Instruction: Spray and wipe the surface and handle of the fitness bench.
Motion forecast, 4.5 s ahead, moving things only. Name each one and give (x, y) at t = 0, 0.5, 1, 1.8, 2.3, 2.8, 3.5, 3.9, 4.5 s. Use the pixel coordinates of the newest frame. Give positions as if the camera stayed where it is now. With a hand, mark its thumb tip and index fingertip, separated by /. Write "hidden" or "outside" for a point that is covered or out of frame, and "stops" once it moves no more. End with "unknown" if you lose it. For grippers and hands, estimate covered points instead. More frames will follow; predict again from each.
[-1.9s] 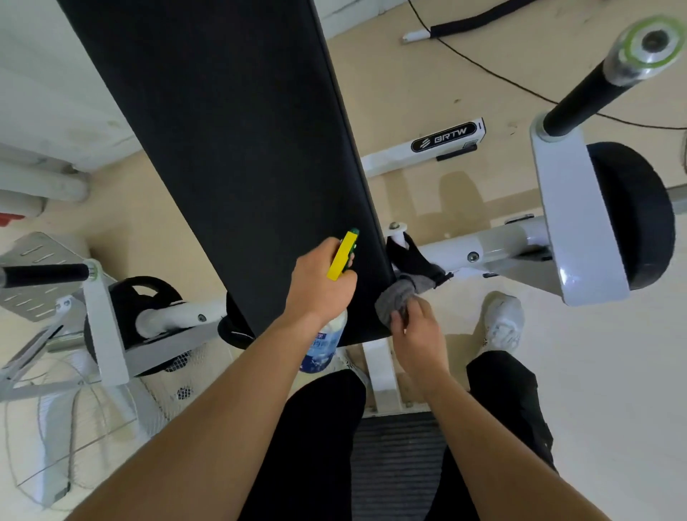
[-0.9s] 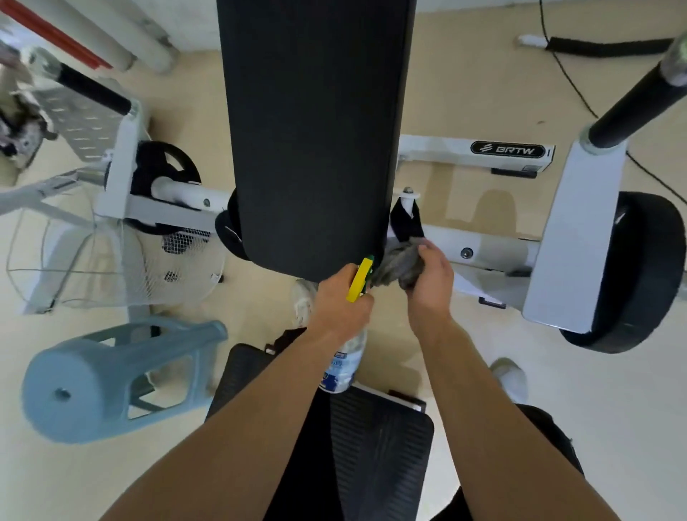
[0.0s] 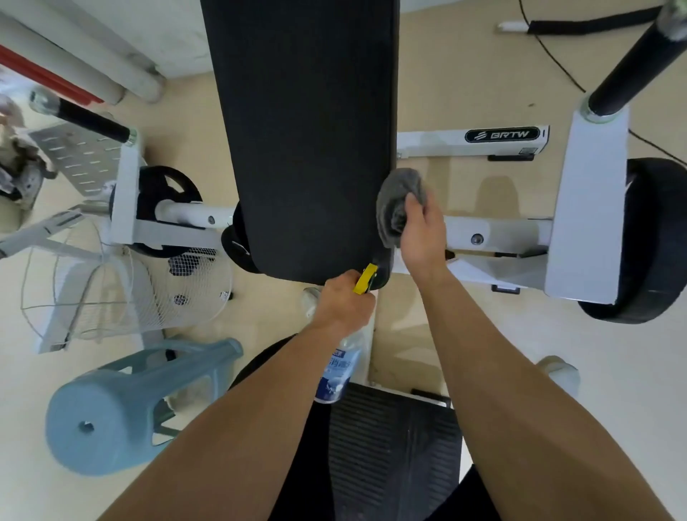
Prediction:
spray bottle with yellow trigger head: (346, 338) (326, 281) (325, 261) (350, 331) (383, 354) (296, 327) (271, 334) (301, 329) (233, 324)
gray towel: (395, 206) (385, 270) (384, 266) (415, 274) (419, 281) (338, 295) (310, 292) (397, 312) (277, 283)
left hand: (362, 294)/(366, 296) (346, 250)/(347, 248) (338, 230)/(340, 228) (360, 315)/(365, 299) (386, 331)/(385, 326) (301, 311)/(301, 305) (276, 322)/(277, 309) (307, 315)/(306, 311) (240, 327)/(244, 310)
right hand: (412, 196)/(408, 184) (375, 281)/(390, 274) (376, 270)/(398, 266) (425, 278)/(408, 281) (428, 284)/(411, 283) (340, 289)/(331, 289) (321, 273)/(328, 273) (399, 304)/(384, 299) (305, 271)/(269, 275)

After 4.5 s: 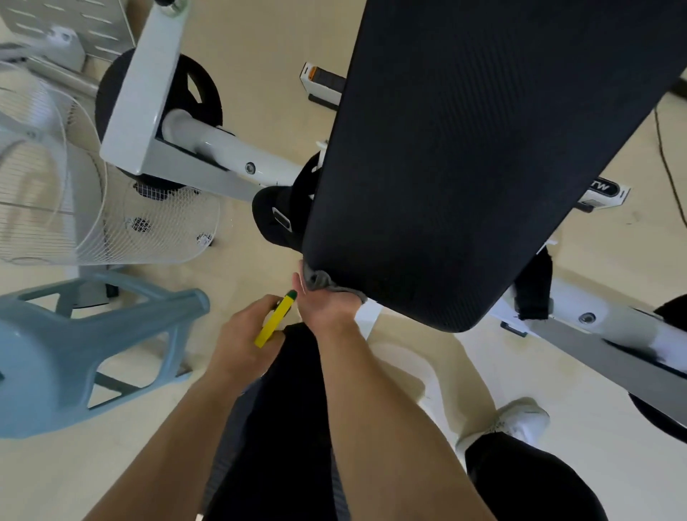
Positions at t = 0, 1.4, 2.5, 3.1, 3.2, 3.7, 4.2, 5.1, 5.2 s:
spray bottle with yellow trigger head: (268, 328) (326, 338) (347, 376) (295, 365) (292, 363) (292, 350) (254, 300) (211, 304) (210, 295)
gray towel: (325, 283) (419, 301) (311, 276) (315, 285) (313, 280) (347, 312) (295, 215) (299, 274) (306, 267)
left hand: (276, 333)/(286, 313) (334, 337)/(333, 313) (358, 368)/(359, 343) (306, 355)/(299, 325) (302, 353)/(295, 323) (300, 342)/(296, 314) (281, 290)/(282, 269) (233, 300)/(240, 268) (229, 294)/(239, 260)
right hand: (367, 280)/(314, 267) (444, 314)/(399, 305) (325, 284)/(315, 277) (329, 289)/(331, 280) (329, 294)/(332, 283) (367, 310)/(363, 305) (257, 196)/(283, 193) (317, 277)/(318, 272) (298, 256)/(306, 252)

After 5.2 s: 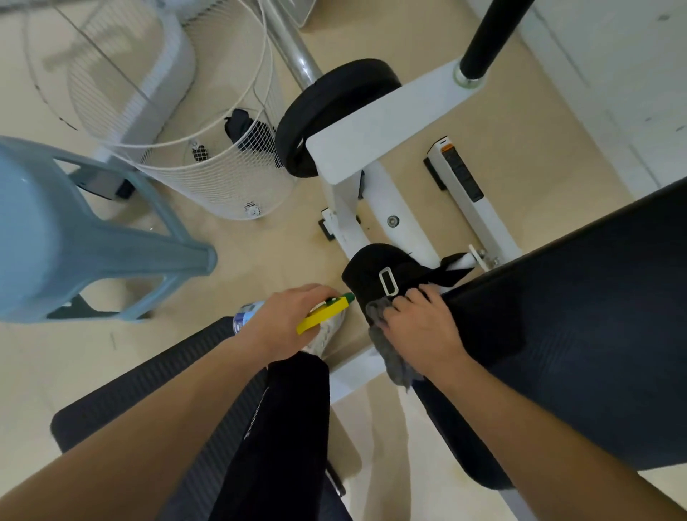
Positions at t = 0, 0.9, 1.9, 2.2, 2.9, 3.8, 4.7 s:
spray bottle with yellow trigger head: (292, 315) (483, 426) outside outside outside outside outside
gray towel: (389, 342) (622, 506) outside outside outside outside outside
left hand: (312, 326)/(338, 299) (485, 433)/(526, 410) outside outside outside outside outside
right hand: (387, 326)/(397, 329) (663, 494)/(633, 457) outside outside outside outside outside

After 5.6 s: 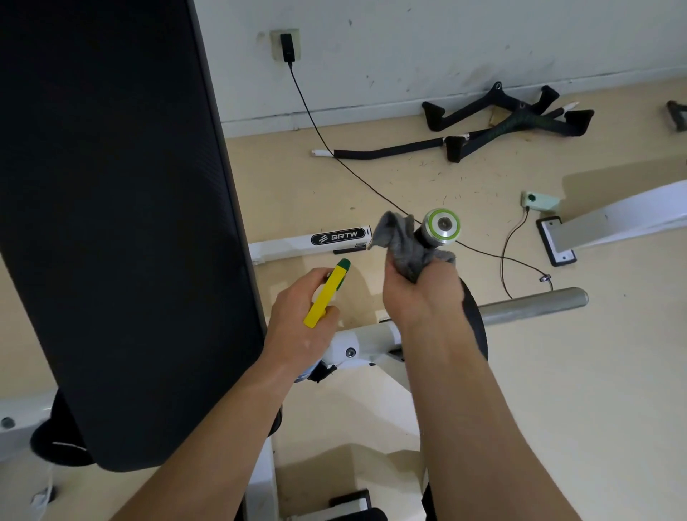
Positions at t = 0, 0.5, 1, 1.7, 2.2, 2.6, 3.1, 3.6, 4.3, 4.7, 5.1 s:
spray bottle with yellow trigger head: (320, 317) (327, 323) (203, 359) outside outside outside outside outside outside outside outside
gray towel: (408, 245) (407, 240) (280, 282) outside outside outside outside outside outside outside outside
left hand: (327, 310)/(348, 284) (336, 316)/(356, 287) (219, 332)/(225, 306) outside outside outside outside outside outside outside outside
right hand: (419, 248)/(416, 228) (422, 250)/(420, 238) (317, 269)/(285, 253) outside outside outside outside outside outside outside unknown

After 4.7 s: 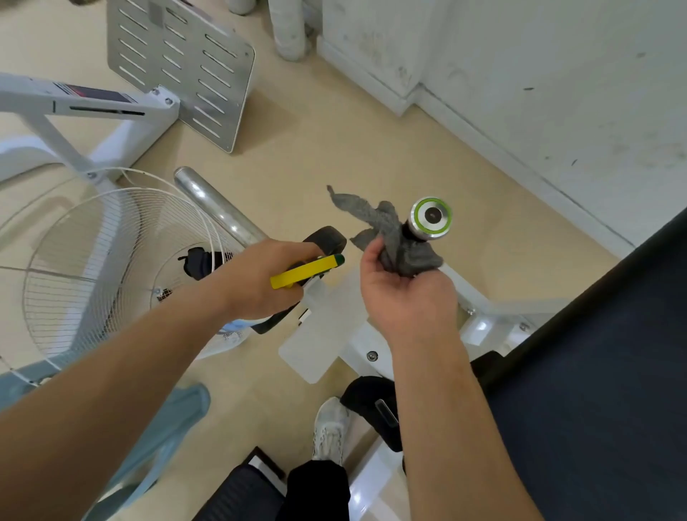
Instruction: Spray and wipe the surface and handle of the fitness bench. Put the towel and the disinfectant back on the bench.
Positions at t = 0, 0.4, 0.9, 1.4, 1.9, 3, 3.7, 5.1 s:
spray bottle with yellow trigger head: (281, 290) (285, 284) (294, 267) (310, 262) (319, 278) (270, 333) outside outside
gray towel: (392, 238) (409, 220) (433, 194) (415, 200) (396, 236) (414, 267) (107, 283) (20, 400)
left hand: (297, 284)/(321, 273) (301, 274)/(322, 264) (307, 255)/(331, 241) (325, 253)/(344, 242) (336, 270)/(365, 249) (287, 323)/(313, 282) outside outside

